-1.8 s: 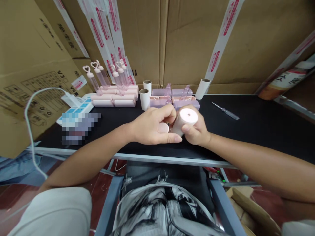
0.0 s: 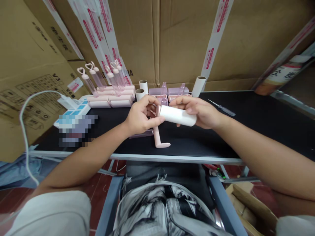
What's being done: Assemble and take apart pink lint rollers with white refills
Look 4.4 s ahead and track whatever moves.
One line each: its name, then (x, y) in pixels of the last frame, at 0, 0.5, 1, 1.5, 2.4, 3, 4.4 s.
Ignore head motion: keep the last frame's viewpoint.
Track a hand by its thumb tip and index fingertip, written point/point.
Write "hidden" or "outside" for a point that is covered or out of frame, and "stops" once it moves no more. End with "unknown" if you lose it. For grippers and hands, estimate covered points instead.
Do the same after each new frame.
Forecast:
white refill roll: (178, 116) (171, 105) (172, 106) (163, 91) (179, 99) (210, 86) (207, 95)
pink L-shaped roller frame: (157, 136) (157, 136) (157, 136) (157, 136) (157, 136) (157, 136) (163, 141)
round pink end cap: (159, 112) (151, 103) (152, 103) (142, 92) (155, 104) hidden hidden
round pink end cap: hidden (191, 107) (192, 108) (188, 113) (184, 121) (184, 121) hidden
left hand: (166, 122)/(157, 107) (159, 109)/(152, 96) (160, 111)/(153, 97) (149, 97)/(143, 87) (164, 108)/(153, 99) (176, 126)/(170, 128) (155, 141)/(155, 137)
right hand: (185, 114)/(171, 106) (186, 105)/(173, 99) (187, 107)/(175, 97) (185, 108)/(186, 110) (185, 108)/(181, 93) (207, 82)/(218, 76) (168, 135)/(169, 138)

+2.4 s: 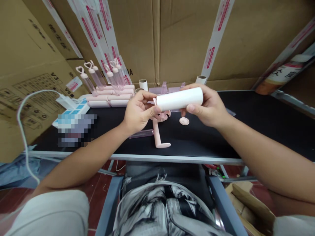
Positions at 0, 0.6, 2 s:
white refill roll: (180, 99) (211, 86) (208, 95)
pink L-shaped roller frame: (157, 134) (157, 134) (164, 142)
left hand: (164, 108)/(154, 98) (177, 126)/(171, 127) (155, 141)/(155, 137)
right hand: (186, 108)/(182, 92) (208, 81)/(219, 76) (168, 136)/(170, 138)

